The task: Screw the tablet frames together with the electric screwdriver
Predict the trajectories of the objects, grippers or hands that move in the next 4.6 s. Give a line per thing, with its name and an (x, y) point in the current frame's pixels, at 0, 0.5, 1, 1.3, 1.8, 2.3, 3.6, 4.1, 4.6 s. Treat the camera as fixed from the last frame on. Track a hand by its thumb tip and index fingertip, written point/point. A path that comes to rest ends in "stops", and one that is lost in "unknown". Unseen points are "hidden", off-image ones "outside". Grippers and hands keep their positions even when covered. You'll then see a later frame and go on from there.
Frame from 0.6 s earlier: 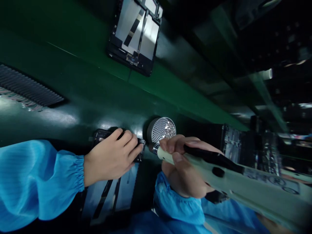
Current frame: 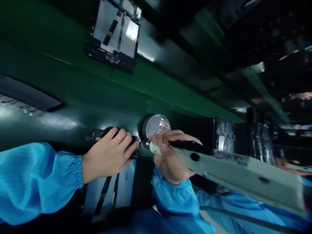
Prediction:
pale green electric screwdriver: (229, 172) (271, 186) (238, 168) (238, 168) (232, 198) (203, 183) outside (308, 181) (283, 160)
black tablet frame with silver panel: (111, 177) (135, 181) (147, 168) (150, 169) (116, 175) (99, 172) (160, 88) hidden hidden
black tablet frame with silver panel: (116, 33) (116, 33) (116, 33) (116, 33) (116, 33) (116, 33) (116, 33) outside outside
left hand: (133, 158)/(137, 140) (129, 156)/(135, 140) (127, 155)/(134, 142) (129, 156)/(132, 139) (132, 157)/(132, 137) (133, 157)/(129, 143) (109, 112)/(118, 102) (37, 31)/(40, 12) outside
right hand: (161, 143)/(172, 141) (196, 151)/(218, 145) (182, 145)/(198, 140) (179, 144)/(193, 142) (168, 164)/(193, 157) (151, 156)/(162, 151) (291, 170)/(300, 169) unknown

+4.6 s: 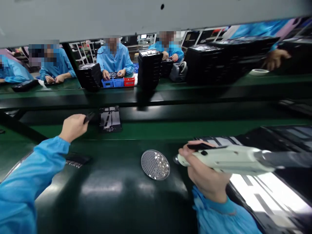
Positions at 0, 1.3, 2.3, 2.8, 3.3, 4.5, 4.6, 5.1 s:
pale green electric screwdriver: (227, 160) (185, 164) (183, 164) (202, 169) (205, 170) (153, 161) stops
black tablet frame with silver panel: (90, 117) (122, 199) (122, 199) (122, 199) (122, 199) (129, 224) stops
small black plastic strip: hidden hidden (103, 166) (131, 161) hidden hidden hidden hidden
left hand: (87, 122)/(85, 121) (92, 160)/(89, 158) (102, 171)/(103, 169) (132, 161)/(134, 161) (138, 166)/(138, 163) (145, 193)/(144, 178) stops
right hand: (181, 148)/(188, 145) (160, 163)/(164, 158) (158, 164)/(162, 160) (167, 163)/(173, 157) (168, 163)/(174, 157) (141, 166)/(139, 157) (142, 166)/(139, 157) (141, 166)/(139, 160)

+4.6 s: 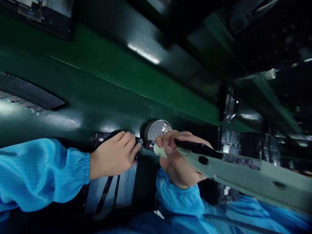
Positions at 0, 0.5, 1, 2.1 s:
pale green electric screwdriver: (232, 170) (226, 169) (252, 173) (270, 190)
right hand: (165, 146)/(181, 140) (161, 144)/(174, 142) (190, 148)/(209, 144) (195, 152)/(220, 147)

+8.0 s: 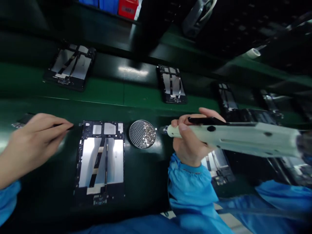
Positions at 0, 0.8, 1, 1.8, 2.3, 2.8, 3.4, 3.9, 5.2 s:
pale green electric screwdriver: (234, 138) (214, 120) (213, 121) (160, 138) (155, 139) (152, 138) (195, 148) (188, 142) (143, 150)
black tablet frame with silver panel: (101, 162) (101, 162) (102, 164) (103, 176) (103, 175) (102, 175) (103, 175) (103, 176) (98, 172)
small black plastic strip: (66, 126) (119, 124) hidden hidden hidden hidden hidden hidden hidden
left hand: (74, 129)/(76, 127) (122, 132)/(122, 129) (120, 138)/(122, 127) (125, 156)/(126, 140) (125, 156)/(126, 140) (125, 156)/(126, 140) (125, 155)/(128, 143) (123, 154)/(126, 143) (124, 153)/(123, 137)
right hand: (179, 124)/(204, 111) (176, 116)/(189, 106) (179, 116)/(189, 106) (133, 134)/(135, 124) (133, 136)/(136, 124) (129, 134)/(131, 126) (157, 138)/(165, 128) (156, 134)/(164, 127) (124, 147)/(121, 137)

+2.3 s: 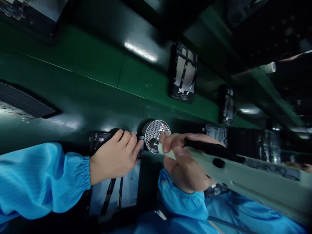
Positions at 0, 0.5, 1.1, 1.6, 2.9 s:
pale green electric screwdriver: (236, 175) (234, 174) (278, 192) (241, 168) (221, 190)
right hand: (173, 148)/(191, 138) (169, 145)/(185, 140) (198, 153)/(221, 146) (189, 145)/(205, 140) (157, 158)/(170, 154)

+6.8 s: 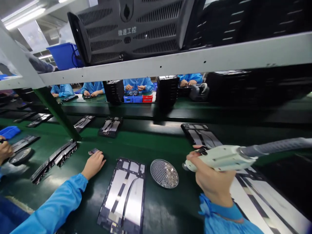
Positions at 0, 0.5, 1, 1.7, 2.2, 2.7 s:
pale green electric screwdriver: (219, 159) (218, 160) (216, 160) (215, 159) (206, 158) (203, 158)
small black plastic strip: hidden hidden (106, 154) (141, 165) (142, 166) hidden
left hand: (106, 160)/(105, 156) (105, 158)/(103, 160) (110, 155)/(110, 156) (143, 167)/(145, 167) (146, 168)/(147, 170) (140, 174)/(145, 169)
right hand: (188, 152)/(196, 153) (185, 152)/(192, 151) (186, 153)/(193, 150) (184, 154)/(191, 151) (180, 153)/(186, 149) (179, 152)/(185, 149)

